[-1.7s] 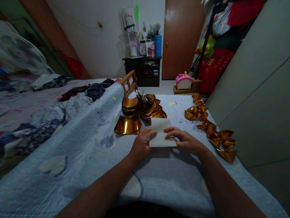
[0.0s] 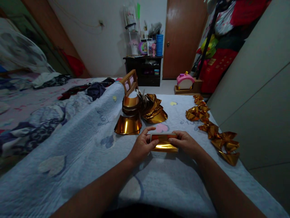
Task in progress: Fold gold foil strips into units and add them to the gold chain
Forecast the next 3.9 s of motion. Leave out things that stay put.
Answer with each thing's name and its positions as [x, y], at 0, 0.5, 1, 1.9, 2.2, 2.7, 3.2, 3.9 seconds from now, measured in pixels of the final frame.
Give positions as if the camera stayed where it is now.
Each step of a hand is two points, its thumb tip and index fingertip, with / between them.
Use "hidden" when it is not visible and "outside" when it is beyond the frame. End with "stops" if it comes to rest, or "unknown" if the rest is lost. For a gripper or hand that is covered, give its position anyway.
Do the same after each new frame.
left hand: [161, 141]/[156, 130] [160, 139]/[155, 139] [158, 137]/[156, 139] [156, 136]/[155, 138] [157, 136]/[155, 138] [156, 135]/[153, 139] [156, 135]/[154, 139] [155, 138]/[154, 139]

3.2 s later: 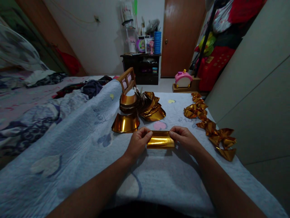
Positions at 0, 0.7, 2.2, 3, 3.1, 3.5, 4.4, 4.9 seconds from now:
left hand: [154, 132]/[151, 136] [153, 135]/[152, 137] [152, 136]/[154, 137] [157, 146]/[155, 140] [157, 147]/[155, 140] [154, 148]/[156, 141] stops
right hand: [168, 133]/[171, 138] [167, 135]/[167, 140] [167, 136]/[168, 139] [161, 141]/[163, 140] [160, 142]/[163, 140] [156, 145]/[162, 140] [168, 149]/[170, 138] [174, 147]/[171, 141]

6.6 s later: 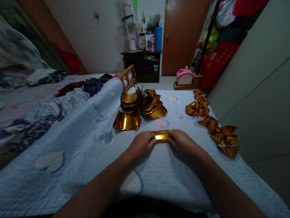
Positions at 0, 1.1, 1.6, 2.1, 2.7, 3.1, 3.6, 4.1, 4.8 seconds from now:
left hand: [156, 140]/[155, 143] [155, 139]/[154, 141] [154, 139]/[154, 142] [155, 139]/[155, 142] [158, 142]/[162, 142] [161, 144]/[163, 143] [154, 140]/[153, 140] [154, 143]/[152, 141] [155, 142]/[151, 142]
right hand: [168, 138]/[168, 141] [169, 138]/[170, 140] [169, 138]/[170, 140] [169, 138]/[170, 141] [171, 138]/[170, 138] [165, 140]/[161, 141] [158, 138]/[160, 137] stops

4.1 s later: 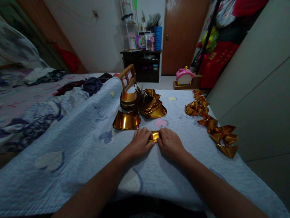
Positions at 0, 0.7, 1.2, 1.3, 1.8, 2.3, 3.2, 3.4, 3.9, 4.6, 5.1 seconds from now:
left hand: [154, 142]/[152, 141] [154, 141]/[151, 141] [153, 140]/[151, 142] [152, 139]/[151, 141] [152, 139]/[151, 141] [152, 138]/[150, 141] [151, 140]/[149, 139] [151, 140]/[149, 138] [152, 139]/[152, 138] [152, 139]/[153, 140] [152, 140]/[154, 127]
right hand: [159, 137]/[160, 137] [159, 138]/[160, 138] [158, 139]/[159, 138] [158, 139]/[160, 138] [157, 138]/[160, 138] [158, 138]/[159, 137] [170, 137]/[170, 126] [172, 137]/[171, 126] [162, 137]/[162, 139] [170, 138]/[171, 130] [166, 139]/[166, 130]

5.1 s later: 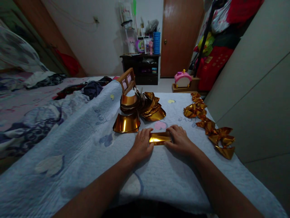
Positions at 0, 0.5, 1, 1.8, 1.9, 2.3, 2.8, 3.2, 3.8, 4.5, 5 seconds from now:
gold foil sheet with white back: [159, 138] [160, 137] [160, 135] [166, 131] [161, 135] [153, 129] [161, 136] [161, 136] [159, 134] [158, 131] [158, 130]
left hand: [152, 143]/[154, 130] [154, 145]/[157, 131] [158, 139]/[156, 138] [164, 148]/[164, 142] [166, 149]/[167, 137] [154, 129]/[157, 127] [158, 134]/[157, 131] [154, 133]/[153, 133] [155, 135]/[156, 131] [155, 134]/[154, 129] [157, 136]/[155, 129]
right hand: [166, 141]/[165, 132] [168, 141]/[166, 139] [165, 137]/[163, 134] [171, 128]/[168, 130] [168, 131]/[164, 132] [157, 143]/[154, 132] [166, 131]/[164, 131] [168, 131]/[171, 125] [170, 136]/[166, 132] [163, 141]/[163, 134] [164, 139]/[163, 137]

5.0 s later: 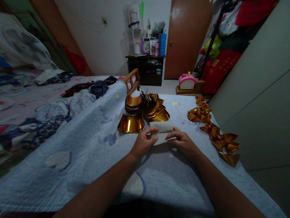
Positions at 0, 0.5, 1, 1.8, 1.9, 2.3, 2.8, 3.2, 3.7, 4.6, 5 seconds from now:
left hand: [161, 138]/[159, 131] [158, 134]/[161, 133] [161, 138]/[161, 133] [160, 137]/[160, 134] [161, 137]/[159, 134] [161, 138]/[158, 136] [163, 141]/[158, 136] [162, 139]/[157, 139] [161, 137]/[157, 138] [160, 137]/[155, 131] [159, 137]/[151, 125]
right hand: [167, 142]/[167, 140] [169, 134]/[170, 136] [169, 135]/[171, 136] [169, 134]/[167, 133] [169, 134]/[167, 133] [169, 135]/[169, 135] [170, 134]/[169, 134] [169, 135]/[168, 134] [169, 135]/[166, 133] stops

